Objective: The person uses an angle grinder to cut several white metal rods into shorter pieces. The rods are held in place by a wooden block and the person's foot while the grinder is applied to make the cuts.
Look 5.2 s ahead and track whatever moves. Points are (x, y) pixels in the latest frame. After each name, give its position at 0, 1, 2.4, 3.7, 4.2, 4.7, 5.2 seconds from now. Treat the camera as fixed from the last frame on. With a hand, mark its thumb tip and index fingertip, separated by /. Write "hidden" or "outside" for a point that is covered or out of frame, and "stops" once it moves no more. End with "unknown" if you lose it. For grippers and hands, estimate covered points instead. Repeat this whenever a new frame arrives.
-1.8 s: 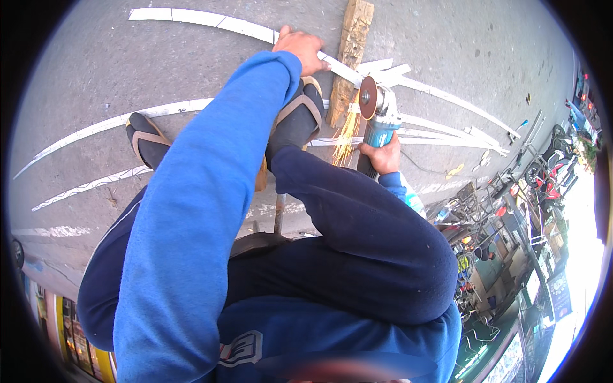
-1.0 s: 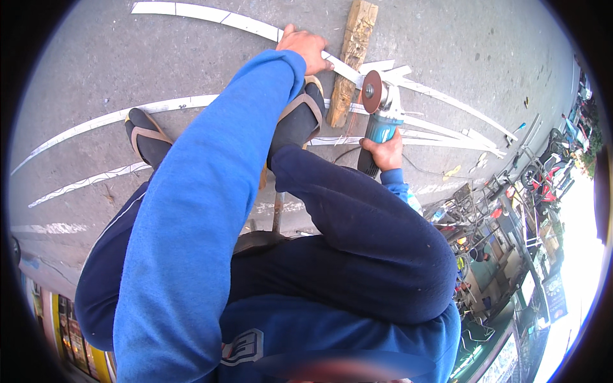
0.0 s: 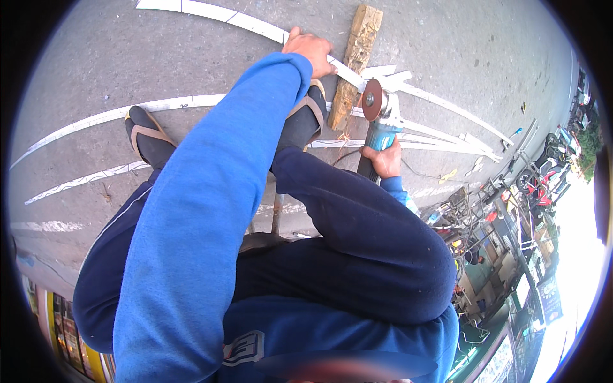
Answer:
teal angle grinder: (382, 128) (384, 126) (386, 117) (391, 120) (399, 118) (394, 117) (393, 116)
left hand: (333, 71)/(325, 57) (333, 72)/(324, 56) (311, 68)/(326, 56) stops
right hand: (364, 146)/(381, 133) (363, 143)/(380, 130) (379, 142)/(400, 125) (389, 142)/(408, 123) (394, 143)/(413, 124) (394, 140)/(411, 120) (392, 139)/(411, 119)

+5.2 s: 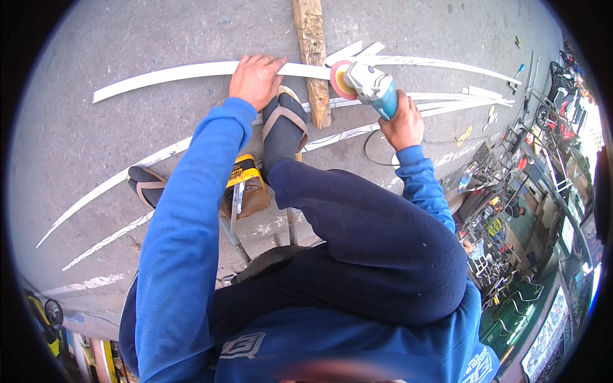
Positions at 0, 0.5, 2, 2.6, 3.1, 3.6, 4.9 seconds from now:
teal angle grinder: (379, 94) (397, 102) (354, 113) (354, 114) (358, 111) (359, 108) (362, 105)
white metal strip with cut marks: (216, 68) (233, 55) (268, 76) (266, 76) (261, 78) stops
left hand: (277, 78)/(283, 60) (302, 52)/(296, 37) (290, 80)/(278, 65) (290, 78)/(281, 64) (292, 78)/(281, 65) stops
right hand: (386, 118)/(398, 91) (378, 118)/(394, 110) (335, 132)/(355, 116) (336, 133)/(358, 117) (339, 131)/(355, 113) (340, 126)/(358, 110) (341, 121)/(358, 108)

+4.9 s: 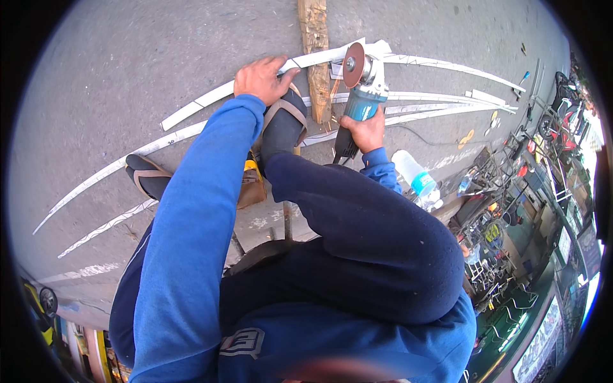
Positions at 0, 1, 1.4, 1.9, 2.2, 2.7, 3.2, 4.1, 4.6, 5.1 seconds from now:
teal angle grinder: (363, 101) (368, 91) (366, 97) (369, 90) (361, 107) (364, 100) (367, 94) (364, 105) stops

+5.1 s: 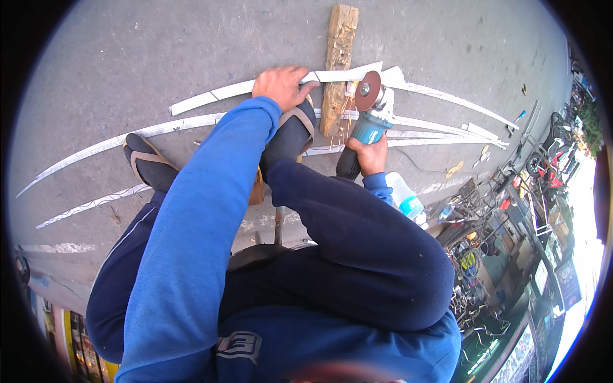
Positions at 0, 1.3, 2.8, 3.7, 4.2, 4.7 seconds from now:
teal angle grinder: (371, 124) (379, 116) (397, 118) (367, 133) (363, 137) (364, 137)
white metal strip with cut marks: (278, 81) (277, 82) (268, 72) (282, 53) stops
left hand: (316, 84)/(303, 75) (312, 86)/(305, 73) (273, 80)/(266, 70) (307, 73)/(308, 58) stops
right hand: (351, 137)/(367, 127) (367, 132)/(369, 119) (378, 133)/(393, 125) (347, 150)/(367, 136) (348, 156)/(364, 138) (350, 155)/(363, 138)

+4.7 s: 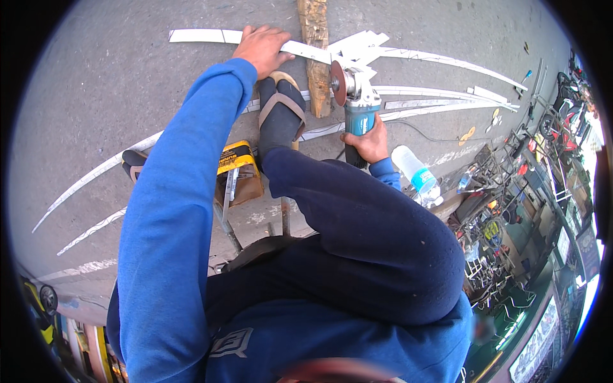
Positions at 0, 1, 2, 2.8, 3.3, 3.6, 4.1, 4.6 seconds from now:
teal angle grinder: (361, 113) (363, 110) (367, 102) (366, 93) (370, 103) (368, 91) (369, 102) (368, 94)
right hand: (349, 134)/(361, 114) (345, 127)/(365, 108) (347, 121)/(366, 103) (349, 112)/(365, 93) (352, 123)/(369, 102) (351, 114)/(368, 94) (351, 123)/(367, 102) (351, 114)/(365, 94)

